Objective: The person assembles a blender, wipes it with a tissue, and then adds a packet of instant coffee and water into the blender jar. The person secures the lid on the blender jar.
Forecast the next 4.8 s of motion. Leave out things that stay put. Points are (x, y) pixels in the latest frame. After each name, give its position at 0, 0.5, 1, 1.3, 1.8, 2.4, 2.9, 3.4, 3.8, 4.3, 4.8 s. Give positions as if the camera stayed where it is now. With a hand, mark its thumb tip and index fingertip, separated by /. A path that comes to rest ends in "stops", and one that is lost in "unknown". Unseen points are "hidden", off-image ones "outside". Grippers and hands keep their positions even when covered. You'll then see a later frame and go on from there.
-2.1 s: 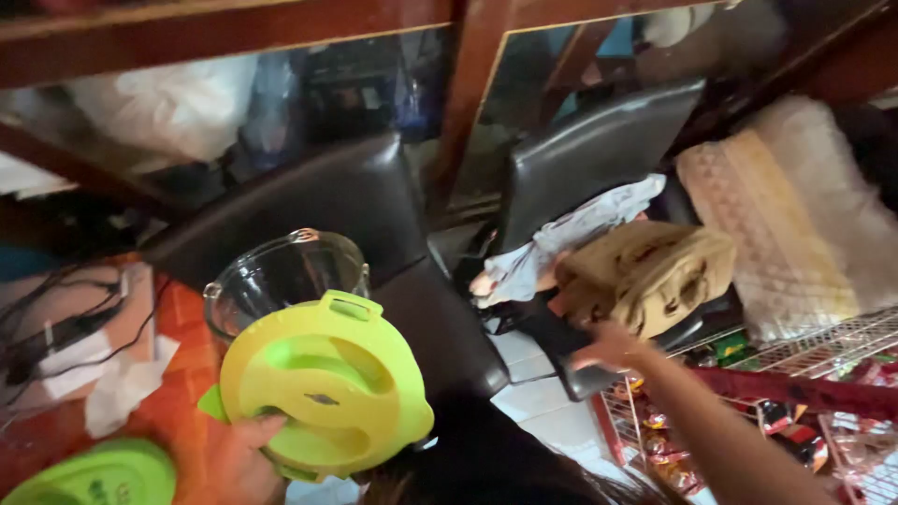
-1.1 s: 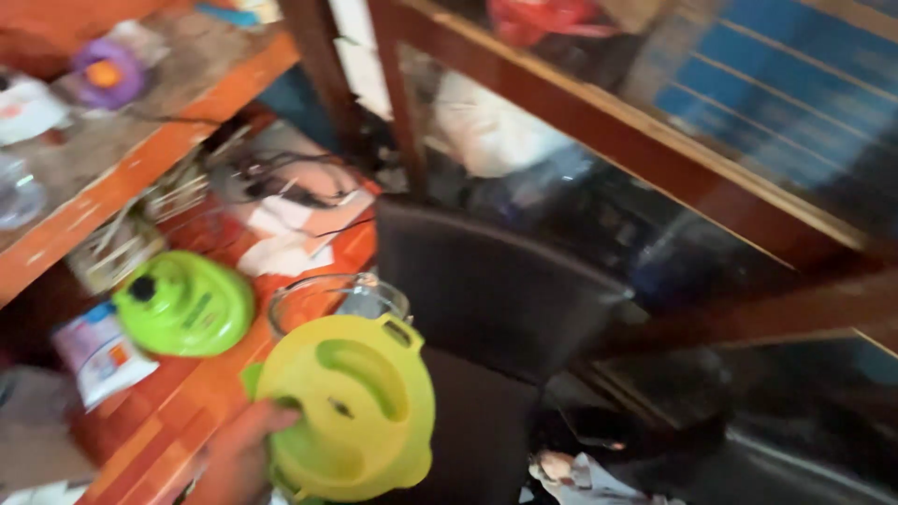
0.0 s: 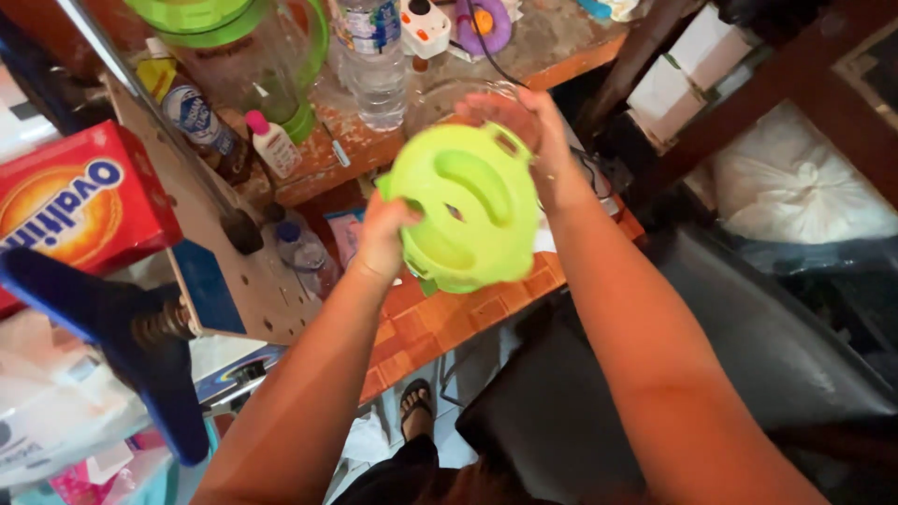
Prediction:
glass blender jar: (470, 119) (413, 147) (408, 278) (406, 289) (409, 320) stops
green blender lid: (459, 208) (416, 242) (413, 352) (408, 352) (372, 364) (379, 414) (365, 408) (370, 395) stops
green plastic stirrer: hidden hidden hidden hidden (376, 441) outside (357, 502) (343, 409) (313, 423) stops
left hand: (409, 212)/(430, 178) (375, 253)/(391, 218) (379, 362)/(390, 339) (377, 363)/(385, 348) (333, 390)/(334, 370) (345, 448)/(350, 440) (282, 488)/(304, 491) (317, 416)/(329, 412) (297, 457)/(293, 452) outside outside
right hand: (526, 92)/(470, 100) (458, 100)/(408, 110) (442, 245)/(411, 242) (433, 268)/(410, 256) (498, 278)/(488, 295) (414, 432)/(404, 430) (393, 445)/(370, 418) (411, 425)/(392, 387) (405, 443)/(405, 419) outside (77, 420)/(79, 402)

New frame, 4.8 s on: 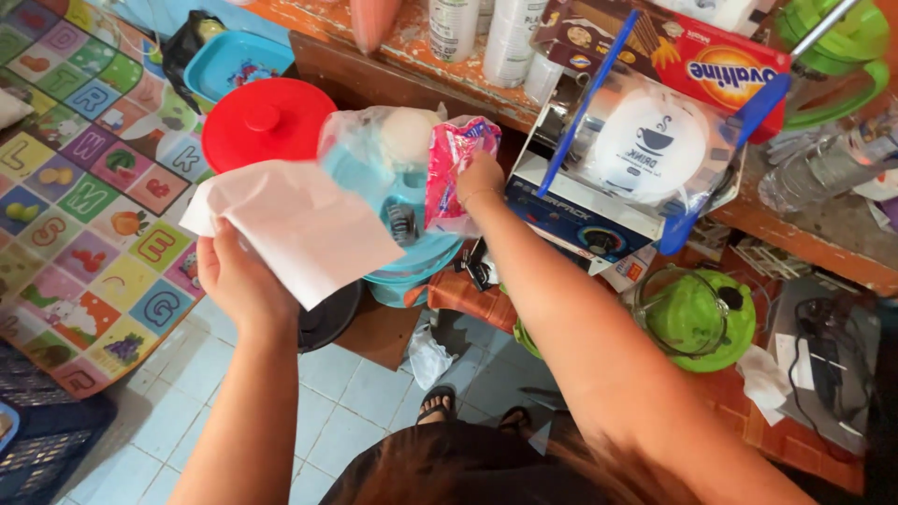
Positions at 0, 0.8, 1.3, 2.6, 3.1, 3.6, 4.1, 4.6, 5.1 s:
glass blender jar: (671, 311) (671, 311) (671, 311) (770, 281) (874, 236) outside (870, 213) outside (866, 233)
white tissues: (297, 224) (388, 197) (534, 314) (780, 345) (854, 298) (884, 293) (888, 329) outside outside
left hand: (221, 221)/(230, 201) (323, 229)/(352, 204) (501, 281)/(552, 289) (719, 294)/(723, 298) (807, 223)/(792, 232) (867, 209)/(855, 223) (796, 251)/(803, 257) (881, 256)/(859, 258) (837, 277)/(824, 283)
right hand: (465, 162)/(469, 154) (420, 227)/(421, 220) (521, 304)/(526, 276) (825, 322)/(812, 304) (883, 305)/(856, 303) (897, 305)/(873, 280) (855, 331)/(844, 310) outside outside/(887, 214)

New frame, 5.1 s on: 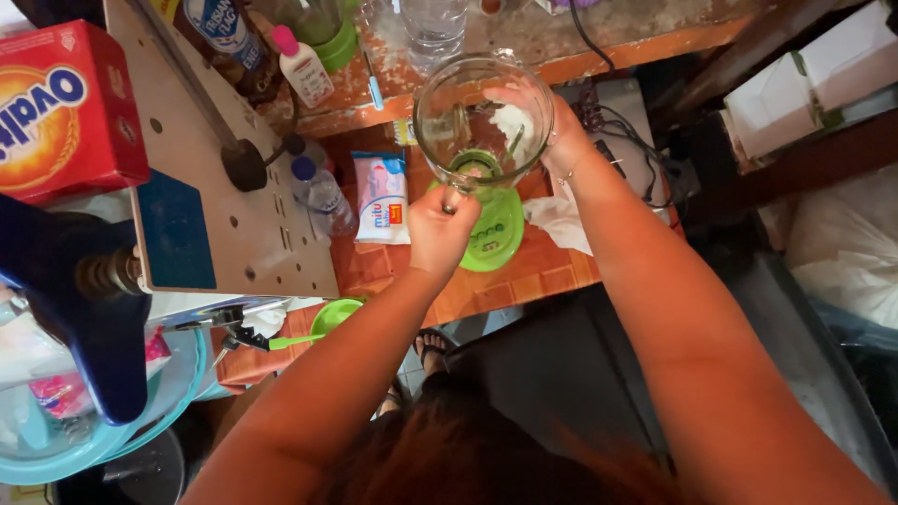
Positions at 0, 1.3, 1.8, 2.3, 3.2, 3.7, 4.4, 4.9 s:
glass blender jar: (481, 129) (487, 134) (478, 142) (472, 142) (461, 129) (460, 164) stops
white tissues: (514, 129) (509, 121) (516, 140) (501, 134) (501, 118) (556, 197) (570, 197) (596, 196)
left hand: (472, 201)/(466, 213) (497, 225)/(489, 223) (454, 216)/(449, 223) (474, 212)/(464, 236) (429, 185)/(413, 203) (372, 224)/(371, 207) (385, 248)/(482, 235) (371, 158)/(471, 128)
right hand: (521, 90)/(494, 92) (508, 101)/(490, 88) (526, 118)/(504, 110) (494, 112)/(493, 103) (531, 113)/(508, 94) (571, 204)/(583, 180) (376, 293)/(401, 216) (478, 215)/(460, 164)

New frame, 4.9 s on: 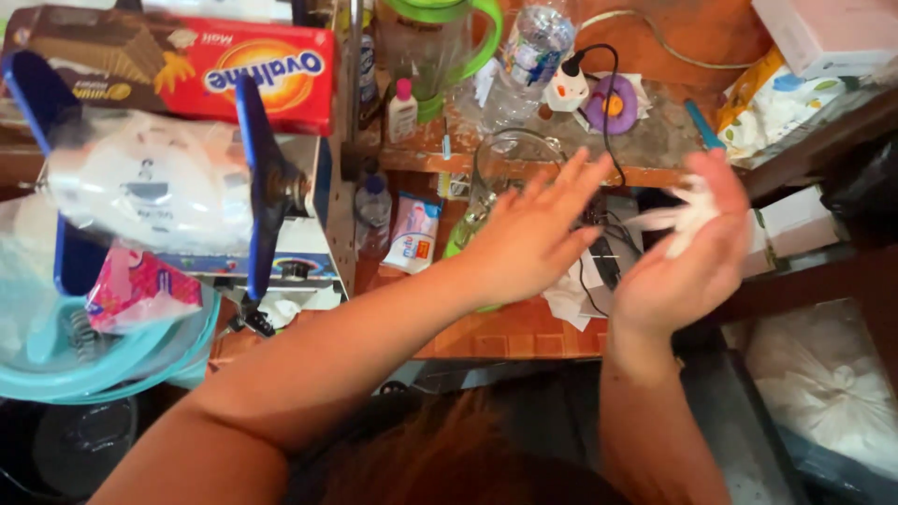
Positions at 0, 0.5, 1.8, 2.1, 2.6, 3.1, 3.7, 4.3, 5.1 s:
white tissues: (685, 215) (432, 295) (293, 318) (316, 304) hidden hidden (420, 314) stops
white tissue: hidden hidden hidden hidden outside outside outside outside (211, 459)
left hand: (531, 161)/(599, 159) (411, 364)/(428, 334) (131, 258)/(114, 253) (127, 252)/(116, 250) outside (90, 430)/(104, 399) outside/(12, 418) outside outside/(174, 492)
right hand: (646, 194)/(632, 166) (408, 323)/(396, 307) (186, 354)/(192, 350) (216, 346)/(223, 346) (102, 333)/(91, 307) outside outside outside (90, 473)/(111, 455)

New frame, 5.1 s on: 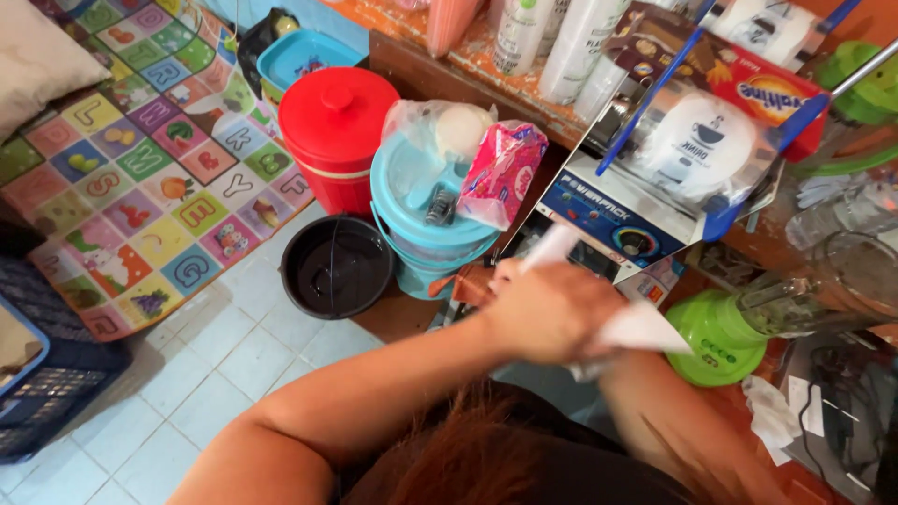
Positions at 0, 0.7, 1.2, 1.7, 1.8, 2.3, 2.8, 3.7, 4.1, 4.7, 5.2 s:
glass blender jar: (821, 292) (821, 292) (821, 292) (821, 292) (821, 292) (821, 292) (821, 261) (821, 274) (825, 274) (827, 283) (825, 284)
white tissue: (610, 309) (649, 226) (580, 312) (680, 317) (684, 331) (756, 281) hidden hidden hidden hidden hidden
blender power plug with grey cord: hidden hidden hidden hidden hidden hidden (777, 309) (875, 263) outside outside outside
left hand: (611, 350)/(613, 308) (565, 249)/(600, 248) (579, 364)/(583, 358) (700, 342)/(696, 313) (706, 355)/(701, 324) (775, 300)/(761, 272) (836, 272)/(819, 267) (836, 271)/(806, 275) (835, 272)/(803, 273) (845, 281)/(811, 275) (855, 282)/(824, 287)
right hand: (490, 279)/(493, 278) (665, 235)/(647, 212) (603, 328)/(590, 313) (688, 331)/(670, 314) (702, 330)/(683, 313) (736, 358)/(727, 354) (759, 303)/(767, 303) (883, 275)/(877, 277) outside outside outside

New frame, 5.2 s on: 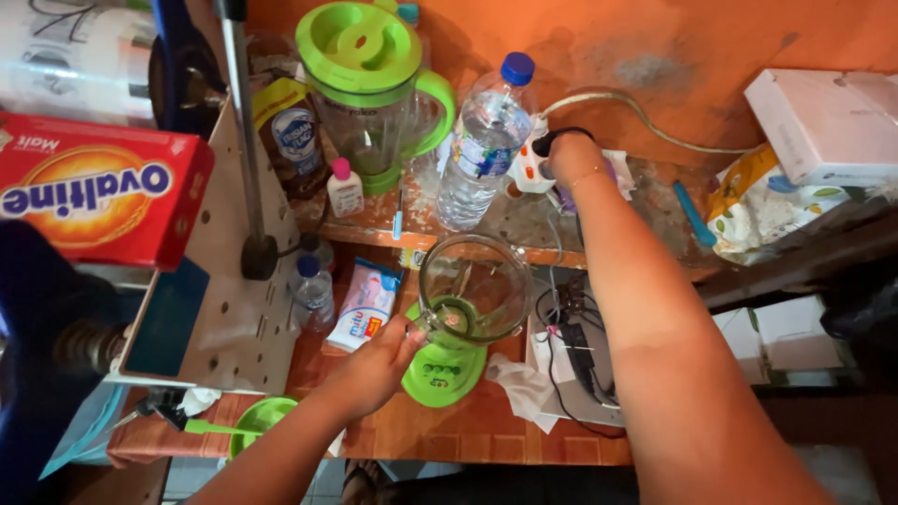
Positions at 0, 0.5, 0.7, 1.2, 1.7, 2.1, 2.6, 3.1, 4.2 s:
blender power plug with grey cord: (547, 168) (547, 145) (550, 139) (543, 154) (550, 165) (550, 165) hidden hidden hidden
left hand: (424, 334)/(419, 335) (556, 179)/(560, 169) (546, 140)/(541, 130) (539, 150)/(538, 154) (551, 219)/(553, 195) (447, 231)/(441, 181) unknown
right hand: (546, 164)/(555, 156) (541, 148)/(545, 149) (541, 144)/(544, 140) (548, 154)/(541, 154) (555, 200)/(549, 190) (448, 212)/(444, 183) unknown

